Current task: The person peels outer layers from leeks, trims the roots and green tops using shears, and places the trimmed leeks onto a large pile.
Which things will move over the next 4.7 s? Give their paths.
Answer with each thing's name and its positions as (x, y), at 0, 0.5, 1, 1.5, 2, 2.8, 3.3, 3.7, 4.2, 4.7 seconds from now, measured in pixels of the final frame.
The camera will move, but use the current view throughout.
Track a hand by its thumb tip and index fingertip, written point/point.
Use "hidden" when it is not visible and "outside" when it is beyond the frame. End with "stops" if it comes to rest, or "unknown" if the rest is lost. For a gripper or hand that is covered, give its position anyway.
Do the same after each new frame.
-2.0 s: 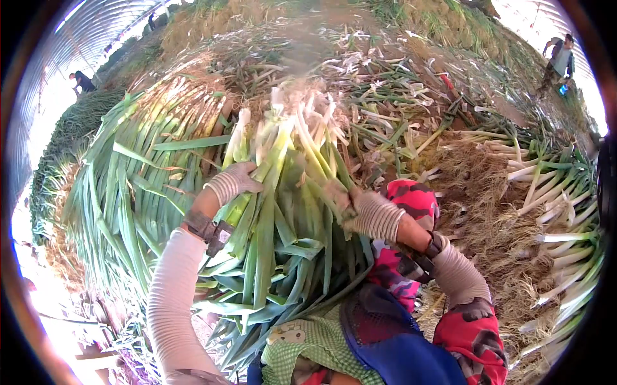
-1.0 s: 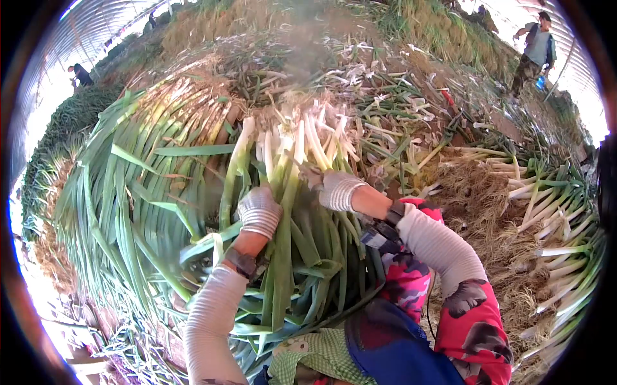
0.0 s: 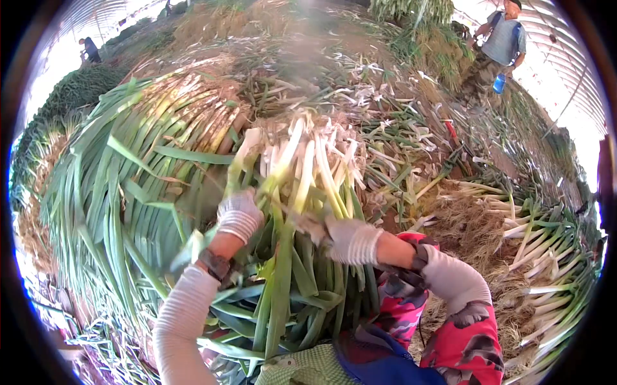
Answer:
metal shears: (307, 224) (338, 218) (347, 227) (322, 184) (319, 181) (386, 222) hidden hidden hidden hidden
bunch of leeks: (280, 193) (296, 216) (295, 210) (291, 208) (285, 208) (293, 220) (210, 206) (171, 199) (212, 258) (244, 229)
left hand: (256, 206)/(252, 196) (285, 239)/(277, 224) (282, 232)/(272, 220) (282, 233)/(273, 214) (277, 230)/(269, 210) (305, 242)/(283, 222) (231, 221)/(218, 194) (186, 214)/(180, 181) (199, 217)/(204, 200) (271, 264)/(229, 213)
right hand: (326, 246)/(334, 227) (351, 229)/(358, 226) (365, 244)/(368, 234) (326, 191)/(320, 185) (325, 188)/(336, 190) (383, 230)/(389, 224) (338, 210)/(346, 199) (361, 203)/(360, 204) (233, 306)/(240, 282) (226, 298)/(244, 274)

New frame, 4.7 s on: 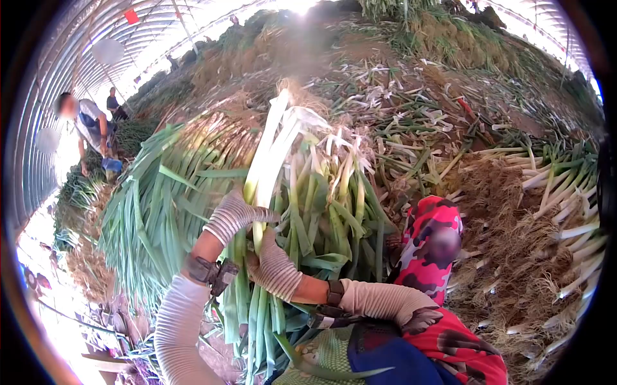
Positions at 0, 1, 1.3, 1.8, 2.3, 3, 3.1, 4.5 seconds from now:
bunch of leeks: (256, 197) (259, 224) (236, 213) (261, 220) (260, 211) (254, 218) (237, 203) hidden
left hand: (274, 218)/(248, 192) (255, 278)/(247, 250) (242, 253)/(230, 234) (262, 251)/(249, 219) (260, 253)/(251, 223) (246, 258)/(241, 239) (237, 257)/(227, 233) (268, 201)/(267, 184)
right hand: (248, 251)/(262, 234) (375, 87)/(380, 88) (405, 69)/(394, 61) (348, 102)/(357, 101) (324, 148)/(314, 135) (361, 127)/(366, 127) (397, 131)/(403, 129) unknown

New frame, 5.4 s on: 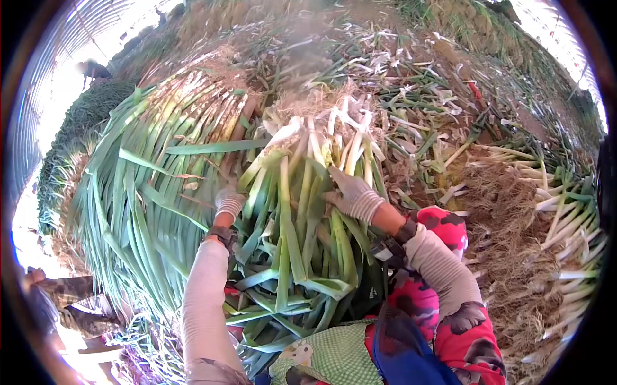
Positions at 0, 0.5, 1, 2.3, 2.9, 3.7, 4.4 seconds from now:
bunch of leeks: (255, 178) (216, 137) (243, 173) (227, 167) (243, 170) (311, 177) (211, 197)
left hand: (245, 192)/(236, 184) (197, 140)/(194, 138) (236, 189)/(225, 173) (224, 176)/(217, 169) (258, 136)/(243, 135) (336, 168)/(334, 146) (225, 258)/(251, 195)
right hand: (328, 193)/(334, 175) (332, 199)/(338, 186) (394, 125)/(388, 111) (330, 197)/(327, 174) (330, 222)/(333, 189) (349, 174)/(360, 143) (489, 56)/(482, 44)

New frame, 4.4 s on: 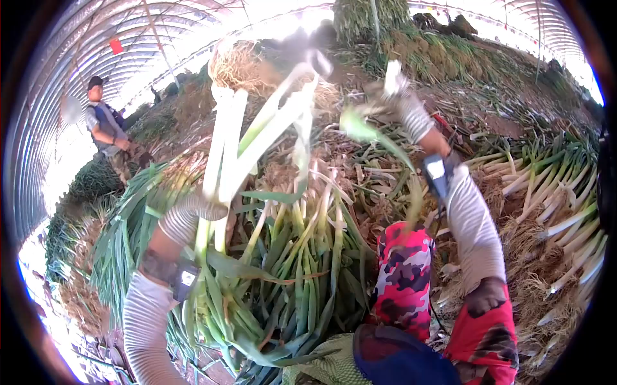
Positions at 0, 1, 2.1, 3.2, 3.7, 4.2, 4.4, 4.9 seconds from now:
bunch of leeks: (220, 197) (267, 234) (236, 238) hidden hidden hidden hidden hidden
left hand: (224, 216)/(237, 201) (284, 245)/(270, 231) (240, 252)/(242, 239) (262, 262)/(263, 259) (285, 269)/(278, 263) (253, 258)/(251, 255) (266, 265)/(263, 261) (267, 266)/(266, 264)
right hand: (373, 95)/(369, 89) (286, 165)/(279, 144) (293, 139)/(289, 121) (575, 251)/(577, 245) (425, 221)/(423, 213) (357, 228)/(360, 220) (359, 233)/(363, 224) (358, 236)/(361, 228)

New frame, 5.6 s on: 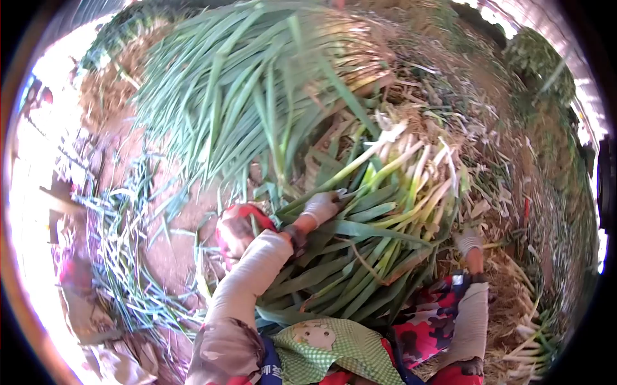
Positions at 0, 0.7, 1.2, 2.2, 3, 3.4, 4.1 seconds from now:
bunch of leeks: (333, 181) (346, 172) (352, 174) (371, 145) (389, 138) outside (431, 147)
left hand: (346, 202)/(338, 201) (335, 204)/(333, 200) (347, 191)/(346, 186) (382, 158)/(375, 156) (401, 152)/(402, 139) outside (457, 162)/(445, 141)
right hand: (455, 233)/(465, 226) (470, 233)/(474, 221) (457, 233)/(460, 230) (416, 207)/(419, 209) (408, 197)/(428, 191) (408, 202)/(414, 196) (425, 187)/(437, 166)

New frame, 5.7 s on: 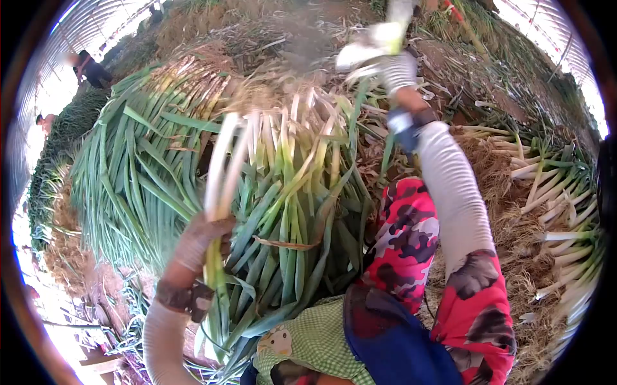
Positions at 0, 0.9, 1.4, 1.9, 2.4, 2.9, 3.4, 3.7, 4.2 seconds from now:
bunch of leeks: hidden (273, 159) (248, 169) (292, 165) (160, 185) (180, 220) (173, 251) (193, 236) (245, 239)
left hand: (234, 219)/(228, 219) (290, 162)/(280, 161) (263, 172)/(260, 166) (297, 172)/(290, 162) (176, 188)/(179, 176) (205, 259)/(203, 217) (199, 305)/(199, 268) (203, 269)/(208, 245) (260, 263)/(253, 236)
right hand: (361, 71)/(360, 78) (326, 170)/(337, 170) (301, 186)/(305, 176) (312, 211)/(318, 199) (249, 224)/(257, 190) (234, 127)/(261, 45) (398, 7)/(396, 11) (353, 147)/(349, 132) (274, 157)/(281, 126)

